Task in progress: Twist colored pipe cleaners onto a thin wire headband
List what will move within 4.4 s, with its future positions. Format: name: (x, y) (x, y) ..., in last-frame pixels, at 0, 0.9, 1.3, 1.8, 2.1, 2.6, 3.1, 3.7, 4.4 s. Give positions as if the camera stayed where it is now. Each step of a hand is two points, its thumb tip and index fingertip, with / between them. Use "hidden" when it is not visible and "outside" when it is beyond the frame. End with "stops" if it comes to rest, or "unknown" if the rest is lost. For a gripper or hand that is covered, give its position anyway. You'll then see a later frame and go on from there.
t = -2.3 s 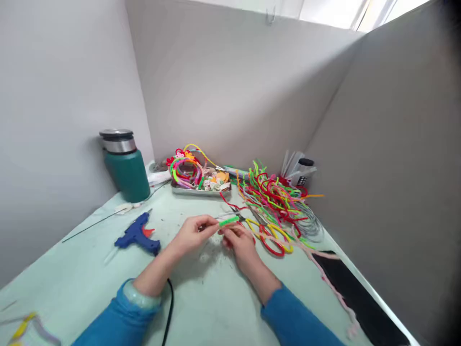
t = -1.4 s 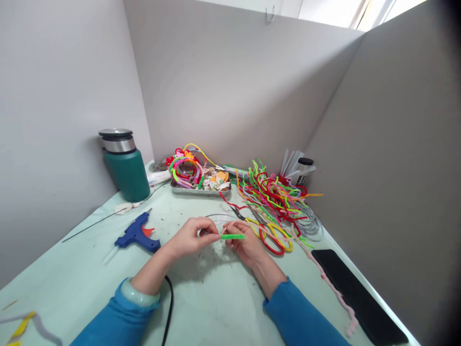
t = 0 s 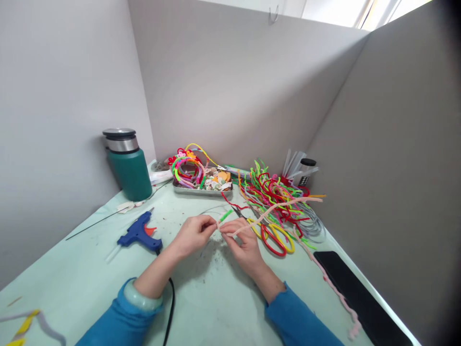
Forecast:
thin wire headband with green wrapped end: (222, 220) (217, 213) (217, 212) (226, 221) (226, 225) (223, 235) (222, 227) (216, 207) (217, 210)
pale pink pipe cleaner: (265, 214) (232, 278) (226, 283) (221, 270) (243, 259) (248, 242) (232, 240) (214, 247) (232, 240)
left hand: (217, 226)/(217, 231) (213, 217)/(213, 220) (213, 216)/(213, 216) (217, 225)/(222, 225) (218, 226)/(221, 227) (217, 232)/(217, 236) (216, 230)/(216, 234) (209, 213)/(212, 215) (210, 212)/(210, 216)
right hand: (226, 234)/(220, 234) (222, 240)/(214, 233) (220, 245)/(210, 242) (221, 234)/(218, 226) (233, 225)/(232, 216) (240, 218)/(238, 216) (225, 236)/(221, 234) (217, 246)/(211, 245) (224, 230)/(222, 226)

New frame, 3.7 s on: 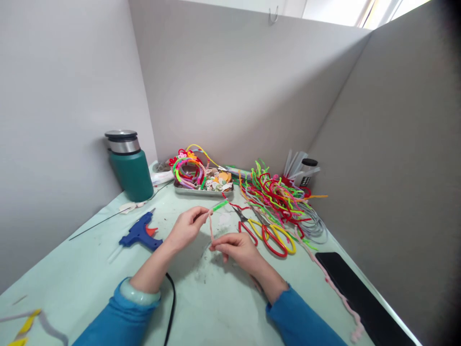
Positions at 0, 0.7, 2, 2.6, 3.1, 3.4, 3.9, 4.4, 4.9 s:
thin wire headband with green wrapped end: (216, 208) (217, 210) (223, 224) (222, 220) (230, 226) (229, 228) (231, 226) (227, 225) (217, 209)
pale pink pipe cleaner: (215, 247) (232, 240) (234, 246) (230, 239) (230, 226) (231, 224) (232, 216) (240, 230) (232, 223)
left hand: (209, 213)/(212, 215) (210, 212)/(210, 216) (215, 233)/(222, 226) (214, 226)/(217, 226) (219, 227)/(217, 240) (218, 228)/(213, 241) (219, 224)/(215, 237) (219, 228)/(219, 233) (209, 215)/(210, 219)
right hand: (217, 246)/(212, 245) (224, 230)/(222, 226) (232, 238)/(228, 234) (227, 229)/(221, 235) (224, 230)/(225, 236) (223, 232)/(224, 237) (227, 228)/(229, 233) (231, 223)/(226, 232) (239, 227)/(237, 241)

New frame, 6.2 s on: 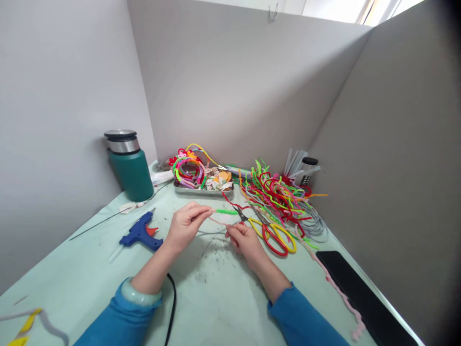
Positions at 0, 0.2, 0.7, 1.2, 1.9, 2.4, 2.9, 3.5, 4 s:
thin wire headband with green wrapped end: (220, 211) (222, 216) (226, 221) (227, 224) (221, 217) (222, 212) (220, 213) (222, 213) (235, 227)
pale pink pipe cleaner: (226, 226) (231, 225) (241, 211) (243, 211) (216, 246) (222, 237) (217, 231) (217, 233) (227, 221)
left hand: (210, 214)/(214, 212) (212, 218)/(217, 214) (215, 223)/(218, 213) (216, 228)/(222, 220) (212, 224)/(213, 227) (214, 217)/(216, 224) (212, 217)/(215, 219) (212, 219)/(217, 216) (221, 231)/(225, 229)
right hand: (228, 226)/(226, 237) (233, 224)/(229, 228) (252, 214)/(245, 213) (255, 215)/(247, 213) (225, 245)/(221, 252) (225, 233)/(219, 239) (225, 235)/(218, 233) (220, 237)/(213, 243) (229, 227)/(226, 234)

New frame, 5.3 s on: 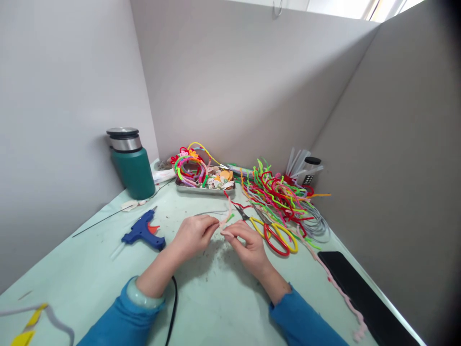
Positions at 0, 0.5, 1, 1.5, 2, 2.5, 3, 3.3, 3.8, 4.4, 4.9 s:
thin wire headband with green wrapped end: (226, 221) (228, 216) (224, 213) (224, 212) (236, 228) (235, 224) (235, 223) (235, 222) (235, 224) (232, 219) (234, 220)
pale pink pipe cleaner: (228, 213) (214, 240) (213, 246) (207, 232) (222, 235) (221, 227) (218, 199) (218, 200) (218, 206) (217, 209) (216, 235)
left hand: (216, 226)/(220, 228) (219, 222)/(220, 223) (216, 217)/(218, 219) (213, 216)/(218, 214) (224, 230)/(234, 227) (225, 229)/(230, 226) (222, 222)/(219, 212) (223, 224)/(222, 216) (225, 226)/(225, 225) (219, 222)/(223, 221) (217, 225)/(226, 221)
right hand: (228, 236)/(221, 236) (225, 241)/(213, 239) (223, 247)/(211, 245) (223, 242)/(212, 236) (228, 228)/(221, 232) (233, 227)/(230, 228) (236, 224)/(235, 226) (235, 224)/(234, 226) (231, 226)/(229, 226) (229, 220)/(227, 222) (230, 222)/(229, 225)

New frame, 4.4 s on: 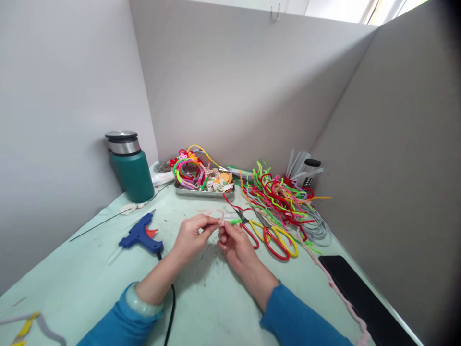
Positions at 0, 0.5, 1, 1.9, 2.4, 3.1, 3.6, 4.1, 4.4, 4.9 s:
pale pink pipe cleaner: (215, 212) (214, 239) (212, 258) (209, 256) (207, 252) (215, 238) (217, 230) (216, 229) (220, 221) (219, 221)
left hand: (217, 225)/(222, 224) (215, 229)/(225, 224) (221, 230)/(220, 238) (220, 233)/(222, 235) (217, 228)/(220, 227) (218, 232)/(224, 223) (220, 230)/(226, 228) (218, 227)/(218, 226) (217, 227)/(221, 225) (221, 226)/(222, 232)
right hand: (227, 223)/(226, 226) (228, 225)/(227, 228) (225, 228)/(224, 232) (227, 228)/(228, 233) (224, 230)/(220, 236) (223, 231)/(220, 231) (226, 228)/(222, 234) stops

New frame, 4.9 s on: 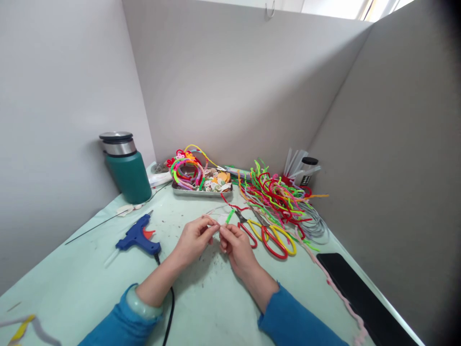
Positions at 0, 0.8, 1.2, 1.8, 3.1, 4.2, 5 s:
pale pink pipe cleaner: (216, 221) (215, 223) (205, 237) (216, 252) (218, 234) (219, 228) (207, 223)

